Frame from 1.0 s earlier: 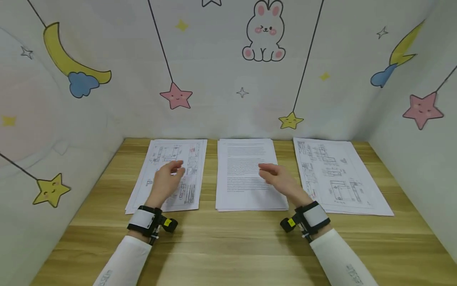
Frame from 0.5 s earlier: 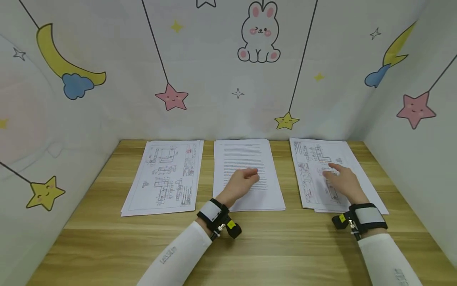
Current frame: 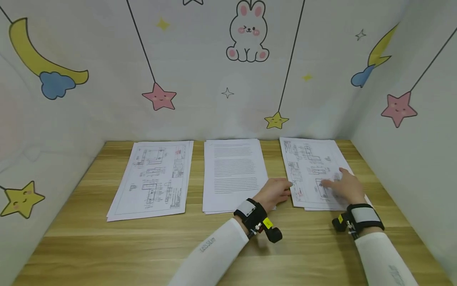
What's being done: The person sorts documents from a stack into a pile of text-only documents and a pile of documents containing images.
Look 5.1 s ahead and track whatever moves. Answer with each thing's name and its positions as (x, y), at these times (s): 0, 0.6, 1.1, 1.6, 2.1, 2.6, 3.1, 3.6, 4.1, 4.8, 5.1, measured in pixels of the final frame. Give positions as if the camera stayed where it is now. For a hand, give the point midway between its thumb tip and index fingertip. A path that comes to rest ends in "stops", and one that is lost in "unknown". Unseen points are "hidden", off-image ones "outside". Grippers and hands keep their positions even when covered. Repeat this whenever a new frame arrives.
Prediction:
technical drawing sheet: (318, 172) (318, 172) (318, 172) (316, 171) (312, 171) (308, 173) (303, 176) (317, 176) (310, 175) (281, 163) (237, 156)
left hand: (287, 182) (292, 186) (294, 182) (290, 183) (282, 183) (270, 178) (265, 182) (286, 183) (285, 183) (251, 172) (207, 162)
right hand: (327, 176) (327, 178) (324, 180) (321, 181) (322, 179) (323, 181) (321, 180) (324, 175) (319, 176) (302, 163) (257, 157)

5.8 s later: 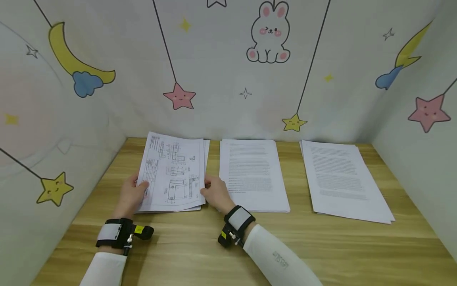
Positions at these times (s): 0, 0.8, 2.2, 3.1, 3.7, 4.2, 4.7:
text document sheet: (341, 179) (341, 179) (339, 178) (314, 161) (258, 169) (253, 178) (260, 178)
left hand: (143, 176) (190, 162) (306, 187) (281, 177) (227, 179) (218, 187) (232, 175)
right hand: (198, 184) (259, 168) (351, 180) (335, 169) (281, 169) (273, 182) (297, 170)

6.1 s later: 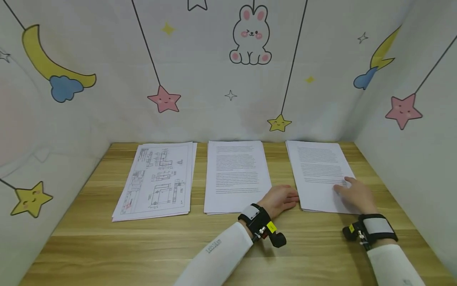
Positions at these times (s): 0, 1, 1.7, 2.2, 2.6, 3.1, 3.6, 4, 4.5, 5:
partly filled text sheet: (323, 175) (318, 172) (274, 156) (237, 168) (236, 175) stops
left hand: (290, 188) (287, 187) (240, 175) (209, 183) (209, 194) (219, 181) (259, 178) (285, 189) (290, 189) (292, 188)
right hand: (336, 183) (330, 174) (298, 166) (262, 174) (260, 177) (280, 171) (324, 173) (340, 181) stops

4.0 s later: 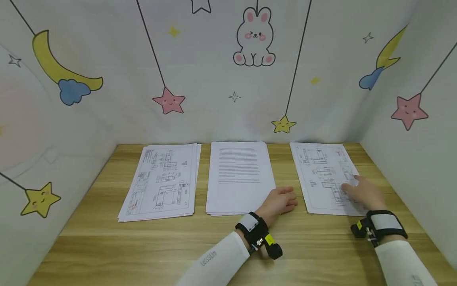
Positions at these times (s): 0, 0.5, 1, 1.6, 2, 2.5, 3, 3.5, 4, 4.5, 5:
technical drawing sheet: (328, 177) (327, 177) (327, 177) (325, 178) (321, 176) (312, 176) (279, 149) (204, 152) (167, 174) (165, 180) (163, 180)
left hand: (289, 190) (294, 190) (296, 189) (296, 187) (299, 187) (285, 186) (247, 167) (174, 172) (134, 190) (132, 189) (194, 171)
right hand: (345, 182) (345, 181) (346, 182) (342, 180) (335, 181) (324, 180) (299, 167) (227, 173) (190, 188) (191, 183) (236, 167)

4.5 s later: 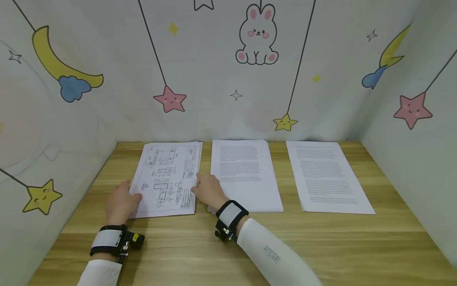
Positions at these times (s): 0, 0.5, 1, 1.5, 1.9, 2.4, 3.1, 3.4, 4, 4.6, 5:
densely printed text pages: (324, 175) (324, 175) (324, 175) (327, 176) (326, 176) (325, 175) (325, 176) (327, 172) (318, 174) (308, 178) (269, 168)
left hand: (133, 187) (195, 170) (258, 177) (291, 183) (292, 184) (292, 185) (290, 185) (287, 184) (294, 180) (285, 180) (248, 170)
right hand: (193, 182) (238, 166) (313, 168) (345, 181) (347, 177) (350, 176) (351, 184) (351, 186) (342, 188) (329, 182) (291, 173)

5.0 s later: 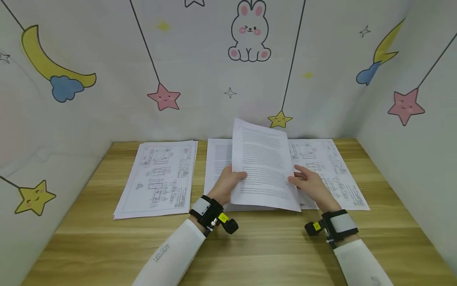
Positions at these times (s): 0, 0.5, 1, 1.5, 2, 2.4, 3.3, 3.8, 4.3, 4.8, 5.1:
densely printed text pages: (263, 166) (235, 173) (235, 174) (236, 174) (236, 174) (236, 174) (236, 174) (236, 174) (236, 174) (236, 174) hidden
technical drawing pages: (323, 173) (323, 173) (323, 173) (323, 173) (318, 174) (318, 174) (318, 173) (313, 174) (315, 166) (256, 170) (211, 173)
left hand: (243, 168) (213, 174) (206, 175) (218, 167) (272, 177) (290, 181) (293, 181) (290, 183) (278, 175) (231, 171) (196, 174)
right hand: (286, 171) (250, 180) (251, 180) (274, 171) (333, 171) (337, 171) (335, 177) (331, 178) unknown

